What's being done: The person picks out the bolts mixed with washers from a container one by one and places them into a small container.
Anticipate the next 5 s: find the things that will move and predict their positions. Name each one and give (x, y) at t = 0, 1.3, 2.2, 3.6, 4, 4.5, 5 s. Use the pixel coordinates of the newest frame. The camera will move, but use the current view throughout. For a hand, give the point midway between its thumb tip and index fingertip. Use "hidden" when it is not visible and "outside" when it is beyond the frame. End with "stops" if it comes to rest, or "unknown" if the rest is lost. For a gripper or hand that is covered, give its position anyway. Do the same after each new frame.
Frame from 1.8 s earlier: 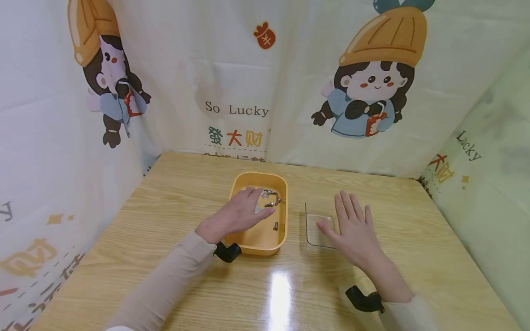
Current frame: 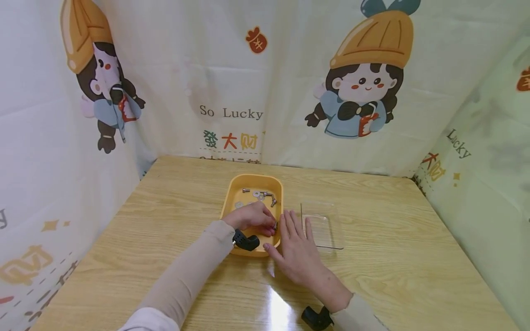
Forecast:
small silver bolt: (274, 229) (272, 216) (305, 214) (322, 222) stops
left hand: (276, 228) (276, 213) (308, 212) (325, 221) (322, 221) (319, 214) (308, 200)
right hand: (273, 231) (298, 224) (327, 226) unknown

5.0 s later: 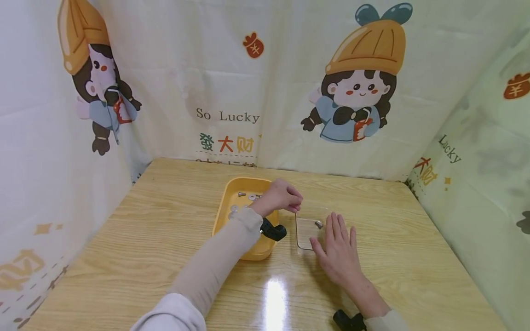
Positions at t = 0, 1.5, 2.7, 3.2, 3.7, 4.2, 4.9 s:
small silver bolt: (259, 219) (259, 219) (271, 226) (271, 228) (270, 224) (272, 215) (285, 216)
left hand: (303, 203) (257, 207) (271, 223) (272, 224) (272, 219) (275, 213) (287, 210)
right hand: (321, 229) (272, 232) (268, 234) (268, 234) unknown

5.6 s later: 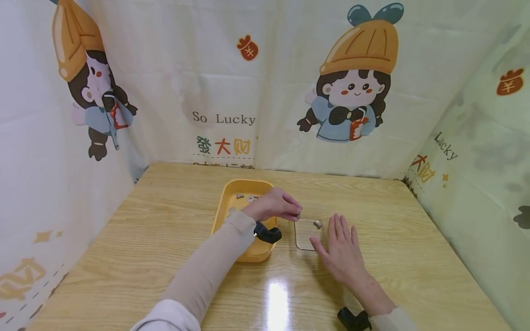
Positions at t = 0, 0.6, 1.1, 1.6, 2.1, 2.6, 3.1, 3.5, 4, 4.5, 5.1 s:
small silver bolt: (297, 217) (305, 221) (312, 224) (304, 220) stops
left hand: (302, 212) (309, 218) (314, 222) (313, 220) (309, 216) (300, 207) (285, 200) (273, 200) (263, 203) (267, 206) (268, 204)

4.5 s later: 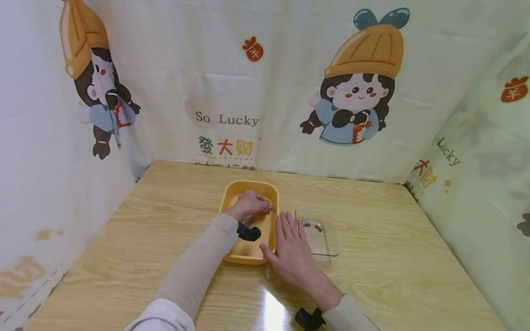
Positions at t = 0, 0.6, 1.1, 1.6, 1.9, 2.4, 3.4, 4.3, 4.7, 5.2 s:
small silver bolt: (270, 209) (271, 209) (271, 211) (273, 212) (272, 211) (270, 209) (276, 202) (293, 210) (300, 214) (308, 219)
left hand: (269, 208) (269, 206) (272, 210) (274, 210) (272, 209) (271, 205) (278, 197) (296, 203) (304, 209) (312, 215)

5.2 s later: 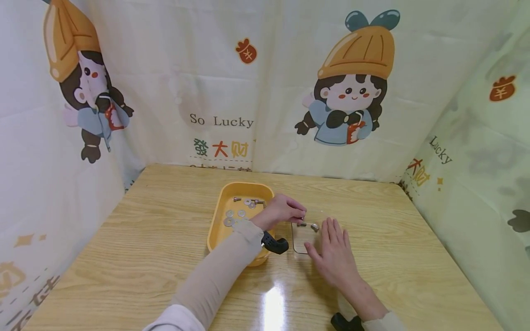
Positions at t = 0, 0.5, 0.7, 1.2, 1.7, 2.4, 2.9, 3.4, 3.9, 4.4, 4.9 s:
small silver bolt: (303, 219) (309, 222) (310, 223) (313, 228) (314, 236) stops
left hand: (307, 215) (313, 219) (313, 220) (316, 225) (316, 225) (300, 206) (283, 198) (270, 197) (262, 200) (261, 203) (264, 203)

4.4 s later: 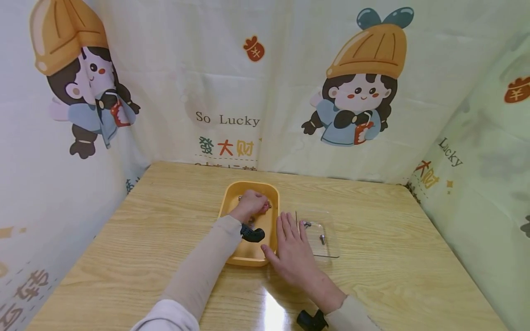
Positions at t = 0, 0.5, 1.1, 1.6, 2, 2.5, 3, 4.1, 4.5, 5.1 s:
small silver bolt: hidden hidden (272, 212) (272, 210) (273, 208) (275, 207) (286, 207) (309, 220) (313, 223) (310, 227)
left hand: (267, 203) (270, 203) (274, 207) (274, 205) (274, 204) (278, 202) (289, 203) (314, 216) stops

